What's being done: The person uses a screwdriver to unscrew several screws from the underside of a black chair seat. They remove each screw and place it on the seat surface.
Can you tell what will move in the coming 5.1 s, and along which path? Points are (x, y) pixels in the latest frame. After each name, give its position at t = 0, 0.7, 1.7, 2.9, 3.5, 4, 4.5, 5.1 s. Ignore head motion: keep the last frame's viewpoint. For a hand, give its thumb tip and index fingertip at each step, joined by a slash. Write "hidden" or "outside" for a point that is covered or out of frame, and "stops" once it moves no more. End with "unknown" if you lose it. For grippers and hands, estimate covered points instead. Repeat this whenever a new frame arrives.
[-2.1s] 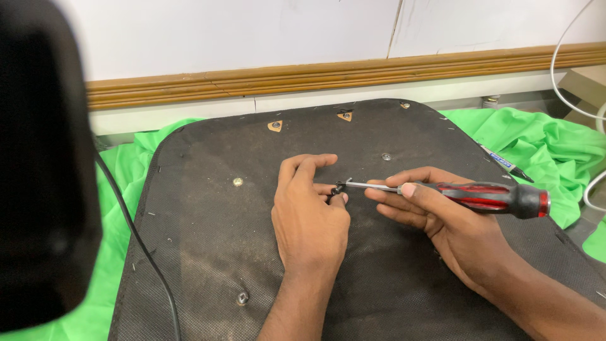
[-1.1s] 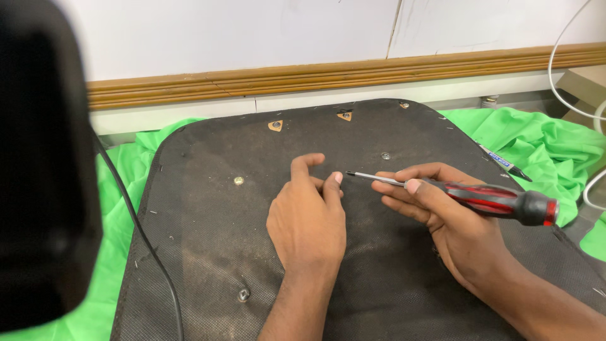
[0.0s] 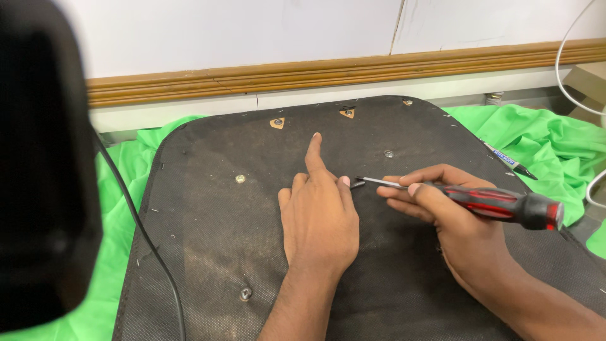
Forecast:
left hand: (342, 180)/(312, 139) (341, 179)/(313, 138) (344, 182)/(314, 140) (349, 183)/(316, 138) (350, 195)/(318, 137) stops

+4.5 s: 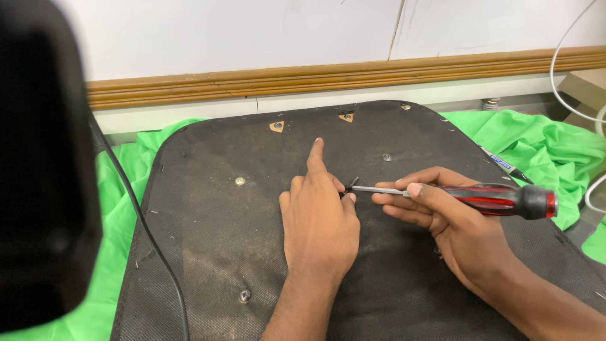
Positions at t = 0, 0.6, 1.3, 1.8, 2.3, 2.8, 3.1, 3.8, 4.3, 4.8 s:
red and black screwdriver: (456, 196) (460, 195) (478, 188) (466, 192) (467, 193) (461, 199) (451, 201) (463, 190) (453, 196) (465, 187)
long black screw: (350, 186) (348, 186) (348, 190) (347, 183) (345, 184) (342, 187) (344, 187) (340, 192) (344, 185) (349, 189)
left hand: (347, 198)/(316, 143) (346, 198)/(314, 143) (339, 197)/(310, 144) (332, 185)/(309, 165) (339, 193)/(323, 177) (339, 194)/(331, 192) (343, 192)/(333, 190) (344, 188)/(326, 181) (340, 197)/(335, 193) (343, 199)/(338, 193)
right hand: (420, 186)/(403, 186) (426, 183)/(407, 185) (439, 174)/(425, 176) (431, 176)/(416, 176) (430, 179)/(414, 178) (425, 189)/(403, 184) (412, 191)/(391, 188) (429, 176)/(414, 176) (418, 187)/(399, 184) (429, 174)/(415, 172)

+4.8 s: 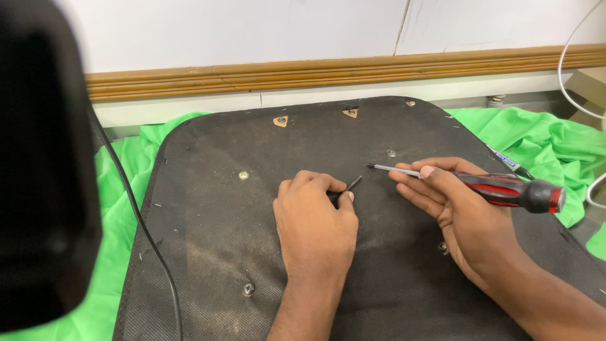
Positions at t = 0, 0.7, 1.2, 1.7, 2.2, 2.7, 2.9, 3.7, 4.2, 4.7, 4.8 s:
red and black screwdriver: (468, 185) (460, 201) (478, 187) (462, 186) (447, 190) (467, 113) (445, 108) (408, 119) (386, 109) (364, 107) (363, 108)
long black screw: (351, 186) (349, 183) (350, 190) (340, 182) (332, 178) (342, 181) (338, 181) (344, 181) (308, 169) (285, 170) (281, 170)
left hand: (345, 195)/(340, 190) (345, 191)/(341, 197) (341, 195)/(340, 193) (321, 191)/(339, 169) (331, 184)/(328, 158) (339, 184)/(340, 158) (340, 183)/(347, 170) (338, 184)/(344, 174) (315, 178)/(311, 148) (313, 189)/(315, 156) (328, 201)/(328, 174)
right hand: (432, 171)/(418, 169) (420, 191)/(401, 188) (439, 171)/(429, 169) (420, 175)/(419, 165) (409, 192)/(402, 176) (427, 125)/(424, 115) (407, 128)/(404, 116) (368, 157)/(363, 139) (357, 157)/(351, 140) (342, 173)/(341, 169) (342, 173)/(339, 167)

